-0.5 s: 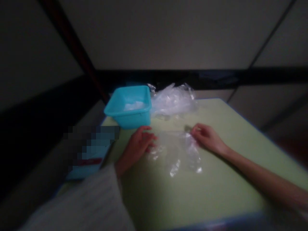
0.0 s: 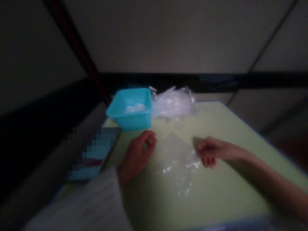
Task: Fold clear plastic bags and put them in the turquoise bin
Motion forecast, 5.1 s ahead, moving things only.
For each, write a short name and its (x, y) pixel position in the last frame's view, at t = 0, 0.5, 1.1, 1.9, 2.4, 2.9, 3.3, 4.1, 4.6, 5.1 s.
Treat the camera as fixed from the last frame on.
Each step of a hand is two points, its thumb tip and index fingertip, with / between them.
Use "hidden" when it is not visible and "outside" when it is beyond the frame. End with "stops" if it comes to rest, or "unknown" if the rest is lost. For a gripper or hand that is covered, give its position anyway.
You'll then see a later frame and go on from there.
left hand: (155, 141)/(156, 138) (155, 149)/(161, 144) (156, 152)/(164, 144) (163, 152)/(168, 141) (181, 166)/(177, 143) (175, 173)/(168, 142) (172, 170)/(165, 141) (157, 141)/(161, 150) stops
right hand: (197, 158)/(205, 161) (198, 156)/(202, 156) (195, 168)/(182, 138) (183, 167)/(177, 137) (178, 173)/(174, 140) (181, 173)/(176, 139) (188, 167)/(179, 139) (199, 175)/(207, 178) (199, 171)/(206, 176) (197, 165)/(198, 169)

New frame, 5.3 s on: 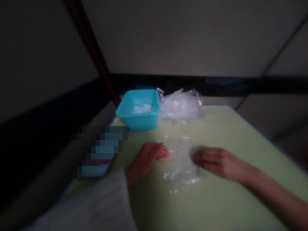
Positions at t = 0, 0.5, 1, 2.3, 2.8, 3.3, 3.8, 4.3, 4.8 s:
clear plastic bag: (181, 164) (180, 158) (179, 148) (177, 146) (176, 146) (176, 145) (178, 145) (177, 144) (179, 146)
left hand: (164, 143)/(168, 153) (161, 142)/(164, 152) (159, 144)/(162, 152) (159, 145)/(161, 149) (159, 142)/(161, 143) (159, 139)/(161, 142) (160, 138)/(163, 139) (204, 162)/(192, 139) (183, 156)/(174, 138)
right hand: (203, 168)/(197, 168) (204, 164)/(195, 162) (196, 148)/(197, 148) (194, 148)/(184, 140) (193, 147)/(186, 140) (192, 147)/(184, 141) (196, 147)/(188, 136) (188, 156)/(181, 141) (189, 153)/(184, 139)

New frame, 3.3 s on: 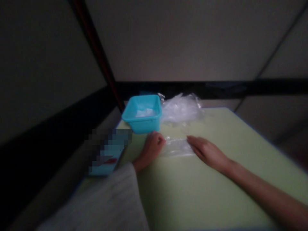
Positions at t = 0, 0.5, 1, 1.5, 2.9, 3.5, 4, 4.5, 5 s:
clear plastic bag: (178, 146) (179, 147) (178, 146) (180, 147) (179, 155) (180, 153) stops
left hand: (161, 141)/(163, 144) (162, 140)/(165, 141) (204, 162)/(192, 140) (184, 157)/(176, 140) (162, 146)/(164, 136) (181, 195)/(190, 164) (184, 197)/(192, 166) unknown
right hand: (193, 148)/(185, 142) (196, 148)/(189, 138) (190, 157)/(182, 142) (190, 154)/(185, 140) (198, 159)/(196, 162) (204, 168)/(198, 173) (204, 170)/(204, 178) (203, 170)/(195, 173) (201, 171)/(205, 178)

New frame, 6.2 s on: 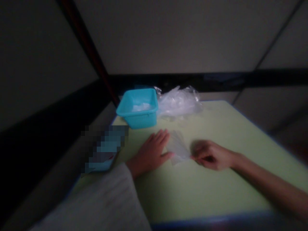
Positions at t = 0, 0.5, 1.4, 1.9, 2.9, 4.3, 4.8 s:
left hand: (172, 155)/(170, 136) (183, 160)/(184, 153) (177, 163)/(181, 162) (174, 166)/(181, 163) (163, 167)/(176, 169) (181, 169)/(184, 147) (179, 170)/(183, 159)
right hand: (198, 164)/(207, 169) (198, 162)/(208, 167) (198, 163)/(208, 167) (198, 163)/(208, 168) (198, 163)/(201, 170) (195, 160)/(197, 162) (194, 160)/(196, 164)

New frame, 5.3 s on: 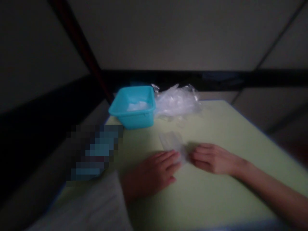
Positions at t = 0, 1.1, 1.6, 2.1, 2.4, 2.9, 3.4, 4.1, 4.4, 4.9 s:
left hand: (175, 179)/(182, 167) (171, 164)/(176, 162) (168, 156)/(166, 165) (167, 150)/(166, 140) (166, 149)/(166, 139) (176, 162)/(177, 145) (179, 168)/(176, 146) (170, 159)/(168, 139) (167, 154)/(172, 148) (173, 156)/(173, 152)
right hand: (194, 164)/(194, 166) (190, 164)/(184, 161) (186, 150)/(184, 143) (184, 154)/(179, 142) (179, 169)/(173, 144) (178, 172)/(174, 141) (178, 175)/(173, 144) (182, 164)/(177, 145) (185, 157)/(180, 158) (190, 146)/(192, 151)

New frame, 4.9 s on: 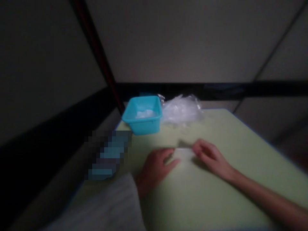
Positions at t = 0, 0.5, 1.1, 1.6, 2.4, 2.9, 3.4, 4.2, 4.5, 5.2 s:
clear plastic bag: (185, 153) (188, 157) (188, 156) (187, 158) (189, 156) (186, 154) (188, 156) (189, 160) (190, 161) (199, 132)
turquoise plastic bin: (143, 115) (143, 115) (143, 115) (143, 115) (143, 115) (143, 115) (143, 115) (142, 113) (143, 112) (152, 121)
left hand: (178, 161)/(178, 157) (181, 162)/(183, 167) (180, 159)/(183, 166) (181, 160)/(183, 165) (181, 161)/(183, 166) (179, 158)/(182, 160) (182, 162)/(185, 167) (147, 133)/(152, 122) (147, 135)/(153, 129) (160, 151)/(166, 153)
right hand: (195, 150)/(196, 155) (194, 145)/(195, 150) (191, 155)/(191, 149) (190, 155)/(184, 150) (190, 154)/(185, 140) (191, 152)/(187, 145) (194, 153)/(189, 145) (192, 154)/(189, 150) (192, 154)/(189, 151) (203, 133)/(201, 122)

